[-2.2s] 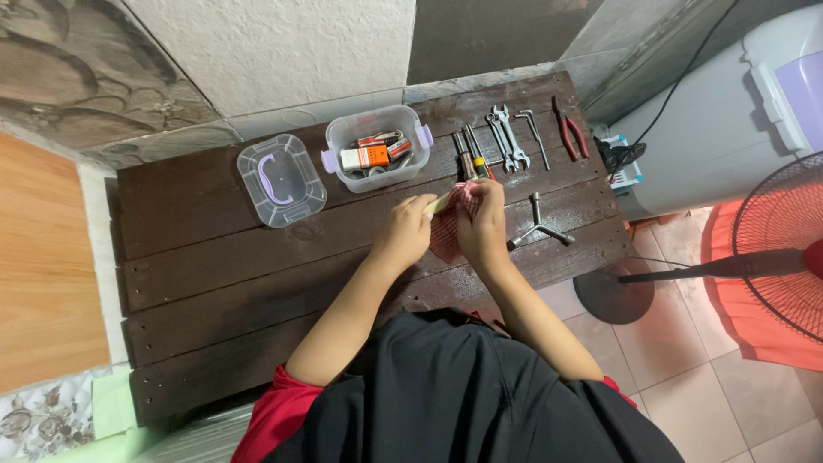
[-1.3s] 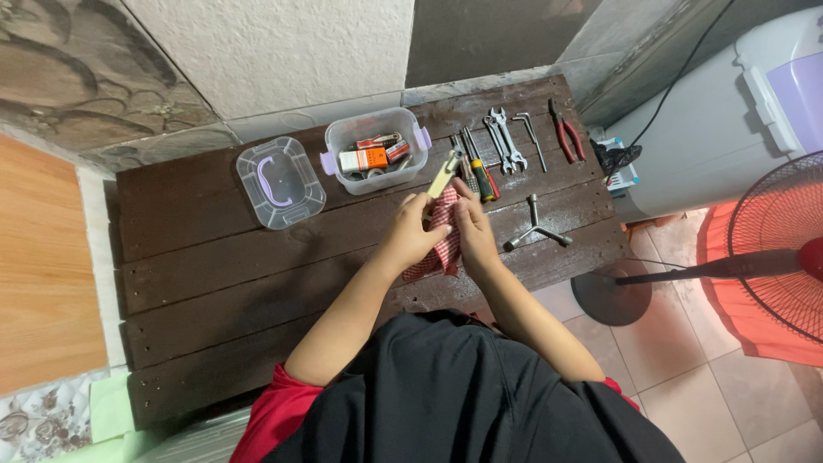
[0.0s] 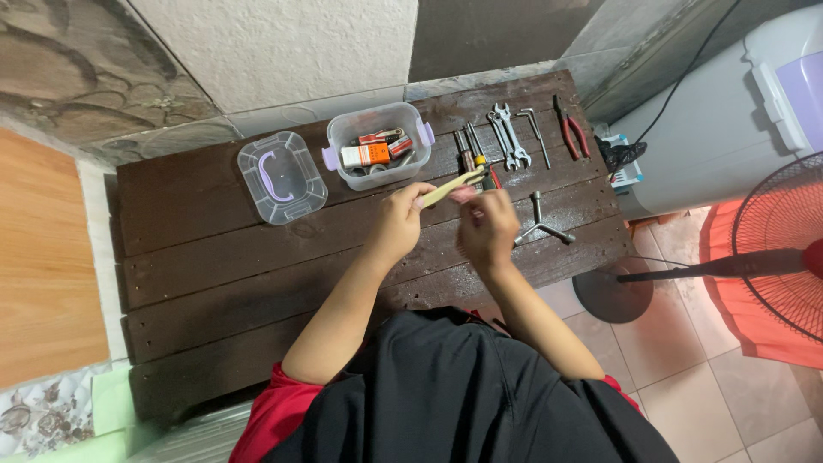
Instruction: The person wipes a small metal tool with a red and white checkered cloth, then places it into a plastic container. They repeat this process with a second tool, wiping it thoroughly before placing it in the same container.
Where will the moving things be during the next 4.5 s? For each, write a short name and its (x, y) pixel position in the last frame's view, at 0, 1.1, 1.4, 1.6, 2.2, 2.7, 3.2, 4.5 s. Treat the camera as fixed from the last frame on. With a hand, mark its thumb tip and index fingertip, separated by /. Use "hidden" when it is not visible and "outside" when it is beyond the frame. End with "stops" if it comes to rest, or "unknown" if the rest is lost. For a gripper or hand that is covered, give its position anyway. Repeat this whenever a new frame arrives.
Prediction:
red and white checkered cloth: (465, 201) (486, 225) (482, 223) (470, 227) (460, 228) (452, 228) (448, 222) (473, 218)
left hand: (423, 197)/(432, 188) (429, 202)/(440, 190) (432, 206)/(441, 193) (440, 215)/(446, 197) (437, 213)/(444, 201) (428, 192)/(428, 186) (425, 203)/(435, 193) (442, 216)/(437, 226)
right hand: (461, 198)/(465, 196) (497, 176)/(498, 170) (491, 174)/(490, 175) (474, 180)/(472, 177) (460, 195)/(460, 187) (448, 201)/(458, 185) (438, 214)/(444, 196) (482, 176)/(487, 166)

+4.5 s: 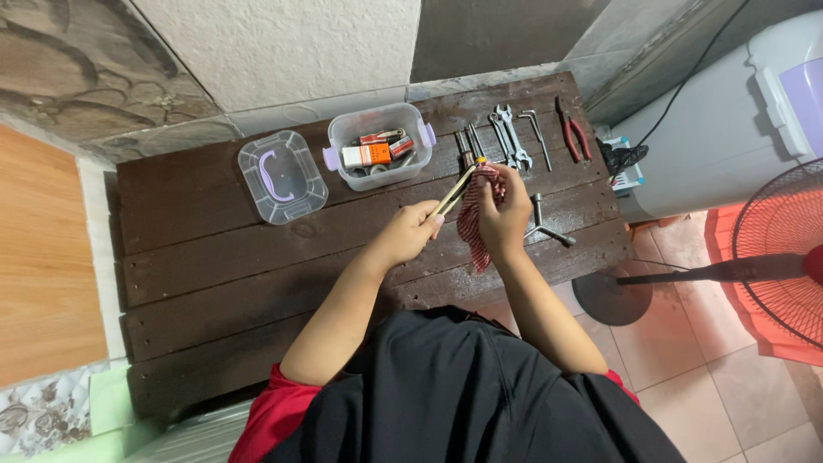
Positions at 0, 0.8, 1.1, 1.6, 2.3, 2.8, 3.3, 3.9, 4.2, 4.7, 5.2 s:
cream utility knife: (454, 192) (456, 182) (448, 188) (432, 205) (442, 206) (438, 197) (439, 190) (437, 193) (439, 200) (441, 194) (446, 193)
red and white checkered cloth: (473, 220) (449, 248) (445, 249) (453, 228) (460, 244) (458, 240) (465, 229) (462, 231) (455, 232) (453, 236) (464, 230)
left hand: (443, 218)/(437, 228) (440, 213)/(445, 193) (423, 217)/(432, 200) (438, 210)/(424, 181) (438, 217)/(436, 203) (426, 206)/(417, 201) (408, 192)/(403, 193) (402, 193)/(415, 192) (435, 218)/(425, 202) (427, 197)/(425, 207) (421, 201)/(420, 205)
right hand: (482, 178)/(488, 168) (454, 202)/(462, 195) (445, 210)/(453, 202) (450, 220)/(453, 210) (462, 199)/(462, 189) (459, 195)/(462, 176) (475, 186)/(479, 169) (477, 189)/(483, 173) (462, 193)/(469, 179) (460, 192)/(460, 174) (480, 185)/(481, 168)

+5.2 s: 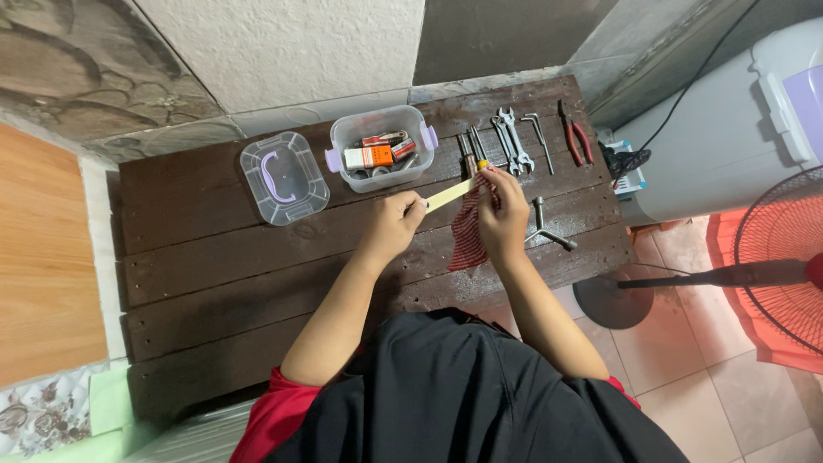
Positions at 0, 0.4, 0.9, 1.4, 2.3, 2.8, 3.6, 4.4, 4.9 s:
cream utility knife: (449, 194) (446, 195) (454, 198) (446, 199) (443, 198) (433, 206) (445, 202) (445, 200) (455, 190)
red and white checkered cloth: (467, 231) (466, 231) (464, 231) (467, 229) (467, 234) (443, 251) (466, 237) (473, 230) (448, 244)
left hand: (424, 201)/(422, 205) (415, 197)/(416, 215) (440, 208)/(437, 211) (419, 192)/(419, 221) (420, 194)/(415, 220) (415, 188)/(425, 212) (421, 188)/(425, 212) (414, 201)/(422, 209) (431, 206)/(435, 206)
right hand: (484, 186)/(484, 169) (484, 187)/(482, 172) (482, 187)/(484, 175) (485, 184)/(487, 171) (479, 190)/(477, 179) (448, 201)/(447, 191) (480, 186)/(481, 175) (483, 186)/(491, 179) (456, 199)/(456, 187)

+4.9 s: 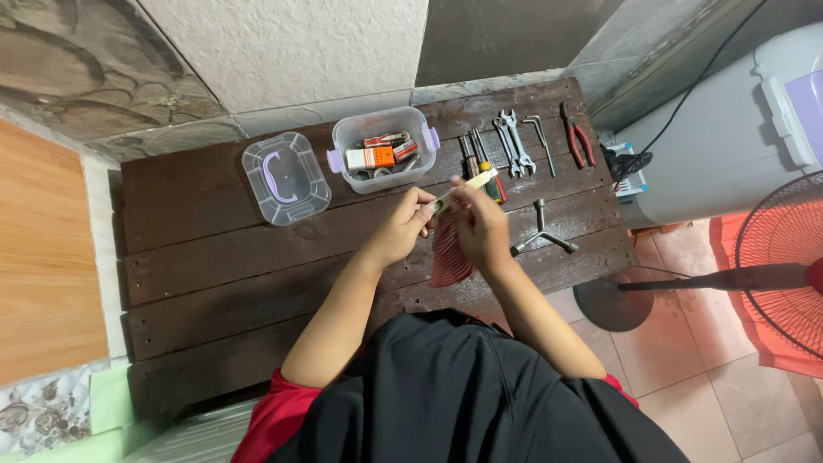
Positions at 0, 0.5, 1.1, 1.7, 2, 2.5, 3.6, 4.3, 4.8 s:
cream utility knife: (455, 192) (442, 199) (447, 198) (455, 188) (460, 186) (449, 196) (468, 186) (436, 210) (441, 204)
red and white checkered cloth: (449, 246) (449, 243) (452, 234) (456, 230) (445, 240) (450, 240) (435, 251) (441, 242) (445, 233)
left hand: (431, 207)/(436, 208) (434, 211)/(437, 194) (437, 205)/(441, 192) (434, 204)/(439, 190) (433, 204)/(440, 189) (432, 214)/(432, 199) (435, 209)/(441, 191) (418, 213)/(433, 204) (425, 207)/(427, 225)
right hand: (457, 201)/(456, 188) (451, 214)/(452, 199) (463, 194)/(470, 183) (467, 190)/(472, 180) (455, 203)/(459, 195) (456, 204)/(454, 193) (447, 213)/(446, 200) (455, 202)/(453, 191) (466, 188)/(471, 179)

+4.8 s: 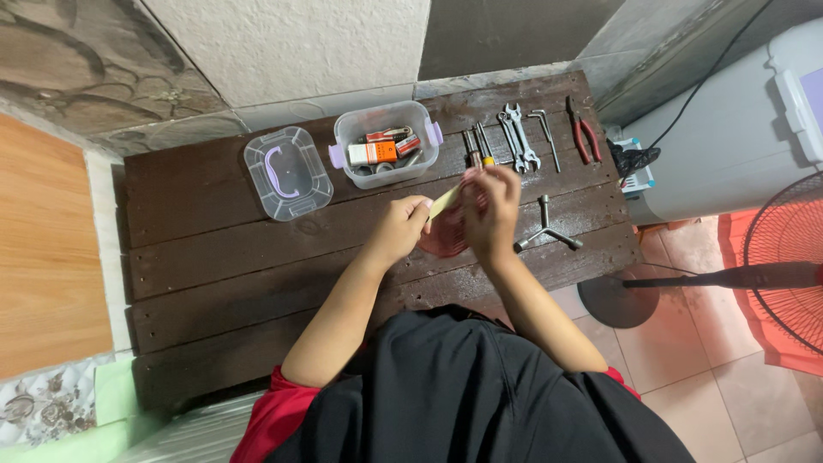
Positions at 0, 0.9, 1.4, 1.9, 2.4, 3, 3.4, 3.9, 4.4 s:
cream utility knife: (445, 201) (446, 222) (432, 211) (436, 201) (425, 191) (433, 192) (430, 191) stops
red and white checkered cloth: (449, 230) (438, 252) (447, 232) (447, 216) (479, 214) (462, 213) (459, 221) (450, 220) (444, 217)
left hand: (428, 203)/(430, 221) (441, 217)/(441, 209) (427, 202)/(424, 197) (434, 196)/(428, 199) (401, 177)/(399, 184) (419, 186)/(417, 192) (415, 183)/(413, 190) (425, 190)/(422, 194) (415, 182)/(412, 189)
right hand: (471, 185)/(476, 176) (449, 199)/(465, 188) (440, 221)/(446, 205) (441, 217)/(451, 203) (476, 195)/(484, 186) (461, 200)/(469, 187) (460, 201)/(464, 188) (453, 203)/(453, 189) (440, 209)/(443, 190)

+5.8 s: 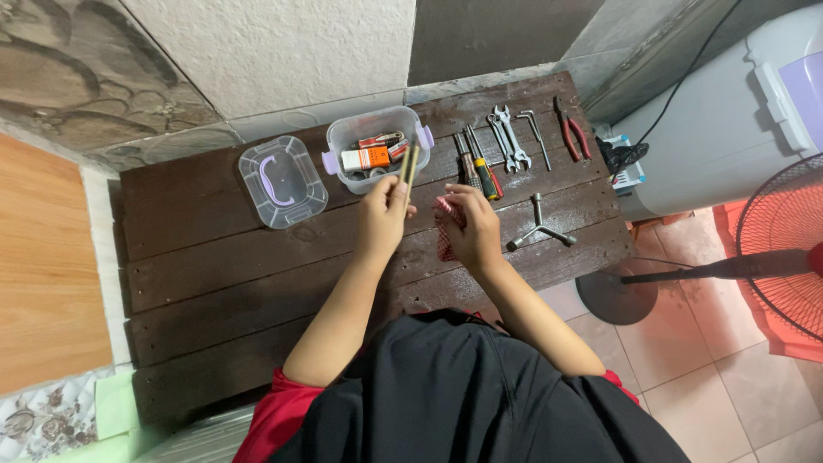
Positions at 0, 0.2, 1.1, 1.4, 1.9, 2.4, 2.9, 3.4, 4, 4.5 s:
cream utility knife: (408, 174) (435, 187) (443, 204) (435, 200) (431, 201) (433, 200) (443, 191) (439, 202) (446, 186) (445, 194)
red and white checkered cloth: (446, 225) (437, 228) (472, 221) (451, 229) (451, 228) (449, 232) (452, 234) (449, 239) (458, 231) (458, 236)
left hand: (404, 185)/(409, 189) (424, 200)/(428, 194) (417, 204)/(419, 217) (416, 207)/(416, 197) (418, 211)/(418, 196) (421, 213)/(421, 193) (425, 206)/(424, 186) (424, 200)/(434, 195) (419, 192)/(414, 186) (425, 191)/(424, 208)
right hand: (440, 211)/(450, 198) (435, 212)/(437, 202) (482, 184)/(485, 182) (447, 200)/(454, 198) (452, 198)/(457, 191) (450, 198)/(458, 191) (458, 193)/(470, 186) (458, 191)/(466, 181) (483, 180)/(488, 174) (481, 178)/(482, 173)

